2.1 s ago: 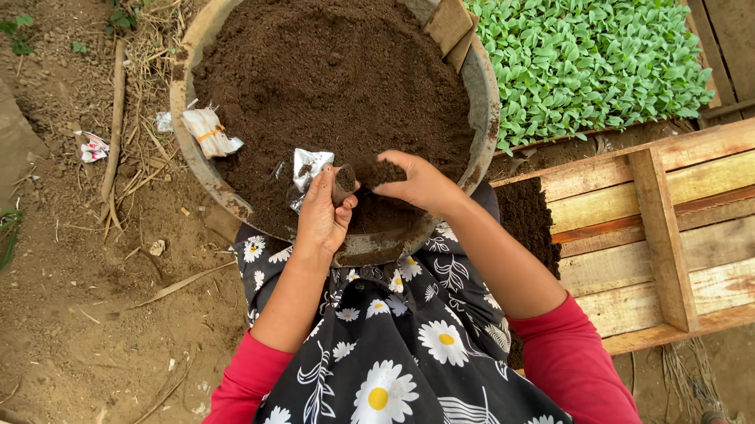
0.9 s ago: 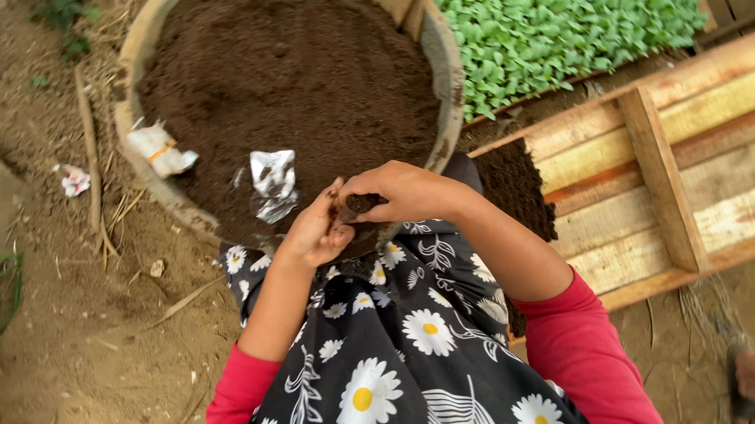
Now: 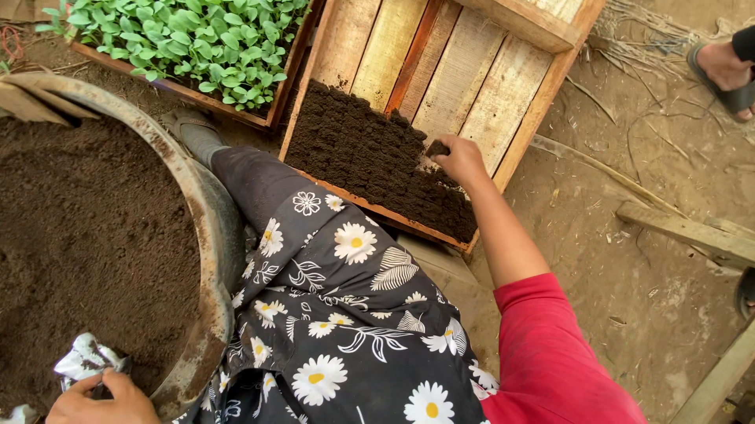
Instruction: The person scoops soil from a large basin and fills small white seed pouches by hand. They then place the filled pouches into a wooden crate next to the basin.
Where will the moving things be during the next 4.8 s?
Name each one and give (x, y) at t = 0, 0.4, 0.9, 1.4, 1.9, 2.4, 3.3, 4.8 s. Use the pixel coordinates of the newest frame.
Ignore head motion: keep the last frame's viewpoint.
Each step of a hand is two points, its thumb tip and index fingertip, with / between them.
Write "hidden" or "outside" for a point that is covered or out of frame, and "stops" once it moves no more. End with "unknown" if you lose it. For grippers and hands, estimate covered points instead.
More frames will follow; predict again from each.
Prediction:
small clear plastic seed pouch: (438, 151) (426, 165) (417, 171) hidden hidden hidden hidden hidden
small clear plastic seed pouch: (104, 367) (92, 371) (93, 384) (93, 365) (60, 407) (68, 396) (67, 392) (90, 380)
left hand: (106, 372)/(93, 387) (111, 381)/(106, 391) (90, 398)/(83, 402) (85, 374)/(66, 379) (50, 413)/(47, 404) (56, 401)/(90, 397) (55, 401)/(56, 401) (56, 390)/(75, 359)
right hand: (434, 160)/(430, 144) (438, 175)/(422, 155) (436, 183)/(415, 159) (372, 140)/(373, 115) (62, 298)/(45, 288) (48, 388)/(74, 391) outside (62, 370)/(70, 307)

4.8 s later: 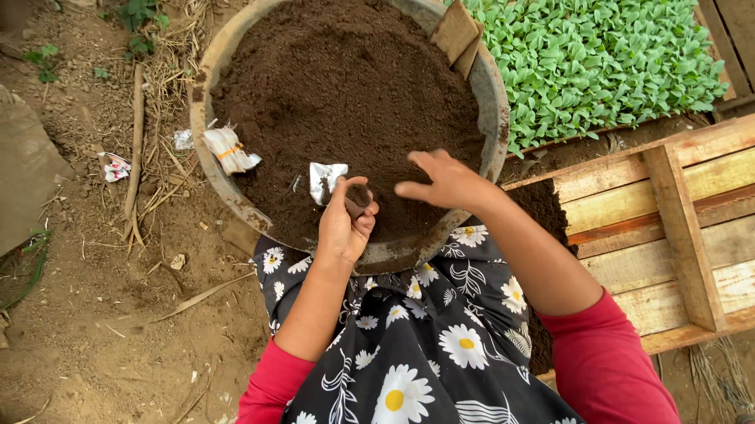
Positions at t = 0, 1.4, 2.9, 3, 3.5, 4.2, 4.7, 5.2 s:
small clear plastic seed pouch: (356, 199) (392, 222) (574, 289) (570, 289) (576, 286) hidden hidden hidden
small clear plastic seed pouch: hidden hidden (316, 179) (315, 181) (341, 178) (358, 176) (371, 192) (381, 197)
left hand: (341, 183)/(365, 180) (373, 188)/(404, 205) (314, 173)/(301, 183) (309, 176)/(300, 187) (328, 180)/(325, 169) (347, 188)/(353, 183) (391, 210)/(367, 181) (380, 196)/(387, 211)
right hand: (397, 185)/(411, 158) (396, 232)/(373, 216) (578, 306)/(574, 280) (574, 304)/(568, 281) (581, 296)/(584, 283) (459, 168)/(450, 159) (389, 187)/(380, 184) (391, 187)/(388, 195)

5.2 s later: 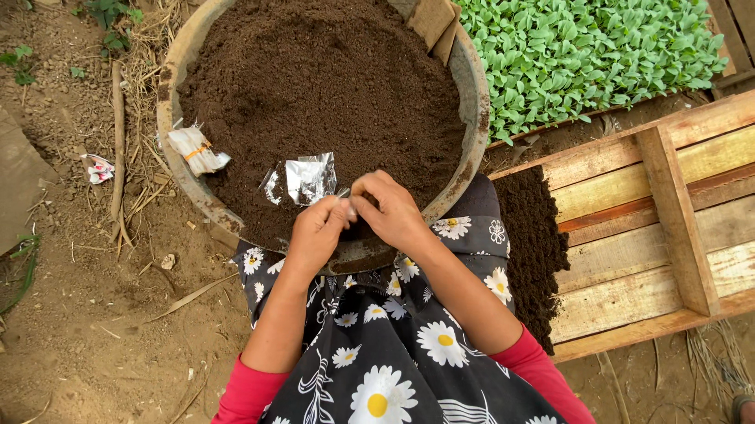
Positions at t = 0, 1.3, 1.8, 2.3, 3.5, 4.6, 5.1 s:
small clear plastic seed pouch: (347, 203) (332, 196) (329, 200) (317, 200) (356, 224) (586, 289) (568, 282)
left hand: (346, 201)/(355, 215) (349, 201)/(345, 196) (308, 187)/(325, 172) (297, 181)/(321, 180) (339, 183)/(369, 209) (306, 170)/(304, 176) (297, 176)/(295, 176)
right hand: (356, 192)/(352, 200) (334, 130)/(332, 135) (330, 189)/(324, 186) (356, 199)/(349, 173) (362, 239)/(332, 215) (585, 295)/(589, 284) (574, 293)/(573, 272)

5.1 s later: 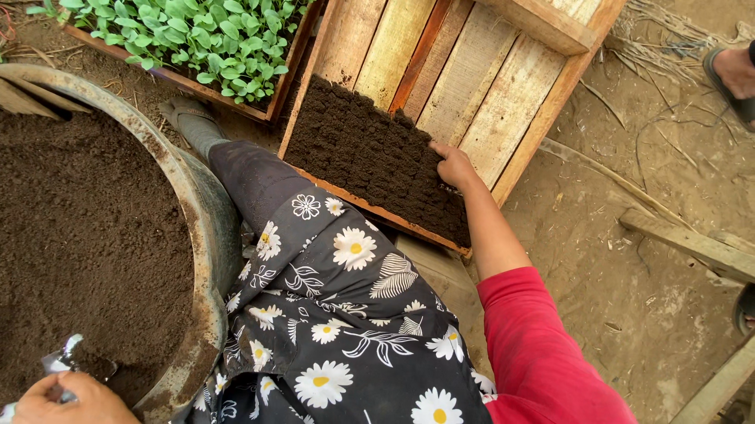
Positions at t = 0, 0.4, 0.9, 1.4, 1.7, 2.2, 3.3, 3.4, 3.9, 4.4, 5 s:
small clear plastic seed pouch: (78, 363) (49, 373) (78, 378) (89, 398) (73, 402) (72, 417) (27, 415) (43, 405) (40, 408) (86, 376) (47, 412)
left hand: (66, 371)/(61, 376) (34, 390)/(18, 388) (62, 388)/(36, 377) (78, 400)/(112, 404) (51, 415)/(66, 403) outside/(51, 388) (55, 411)/(54, 408) (61, 399)/(68, 393) (57, 405)/(60, 401) (53, 386)/(77, 349) (20, 403)/(68, 372)
right hand: (445, 165)/(432, 144) (388, 144)/(377, 128) (100, 294)/(86, 289) (73, 375)/(89, 379) (73, 387)/(83, 386) (73, 401)/(63, 401) (19, 347)/(75, 285) outside/(9, 338) (38, 391)/(35, 389) (90, 397)/(92, 329) outside

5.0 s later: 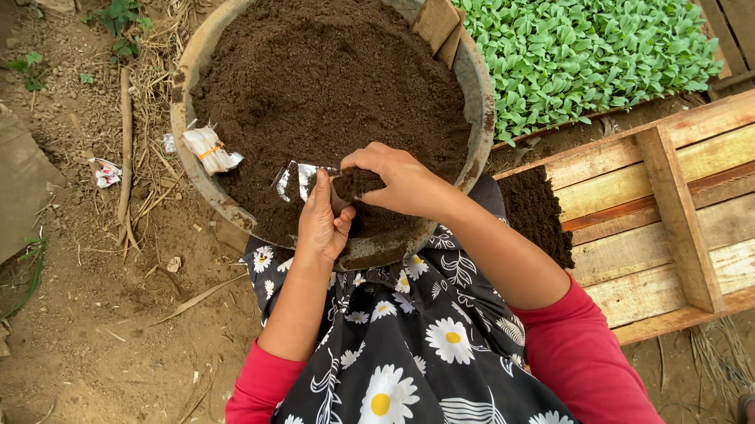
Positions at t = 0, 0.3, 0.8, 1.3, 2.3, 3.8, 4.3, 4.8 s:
small clear plastic seed pouch: (341, 192) (350, 201) (409, 211) (623, 229) (579, 270) hidden hidden hidden
small clear plastic seed pouch: hidden hidden hidden hidden (300, 170) (300, 180) (298, 179) (342, 192)
left hand: (322, 171)/(339, 180) (332, 178)/(355, 187) (384, 175)/(413, 214) (348, 179)/(353, 173) (295, 180)/(286, 180) (296, 190)/(290, 183) (291, 190)/(292, 186) (334, 185)/(333, 179)
right hand: (363, 193)/(342, 169) (356, 203)/(345, 184) (410, 222)/(385, 194) (622, 240)/(614, 228) (585, 288)/(586, 265) (366, 166)/(354, 130) (282, 132)/(296, 138) (352, 185)/(350, 180)

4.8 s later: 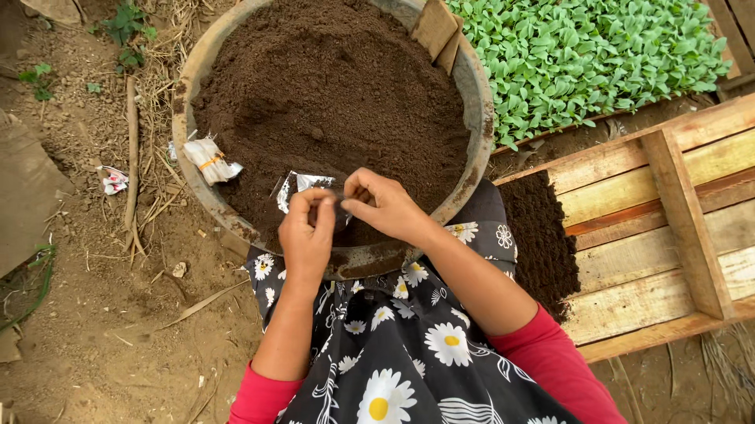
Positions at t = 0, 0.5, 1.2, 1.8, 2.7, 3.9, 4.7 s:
small clear plastic seed pouch: (336, 206) (364, 209) (359, 200) (363, 194) (340, 197) (359, 208) (578, 216)
left hand: (328, 199)/(328, 193) (353, 201)/(362, 191) (353, 199)/(350, 201) (376, 202)/(372, 202) (328, 187)/(350, 186) (342, 181)/(364, 191) (323, 181)/(323, 179)
right hand: (346, 199)/(344, 194) (369, 208)/(367, 207) (372, 163)/(388, 153) (366, 132)/(367, 141) (375, 222)/(384, 177) (364, 205)/(353, 182) (565, 223)/(559, 217)

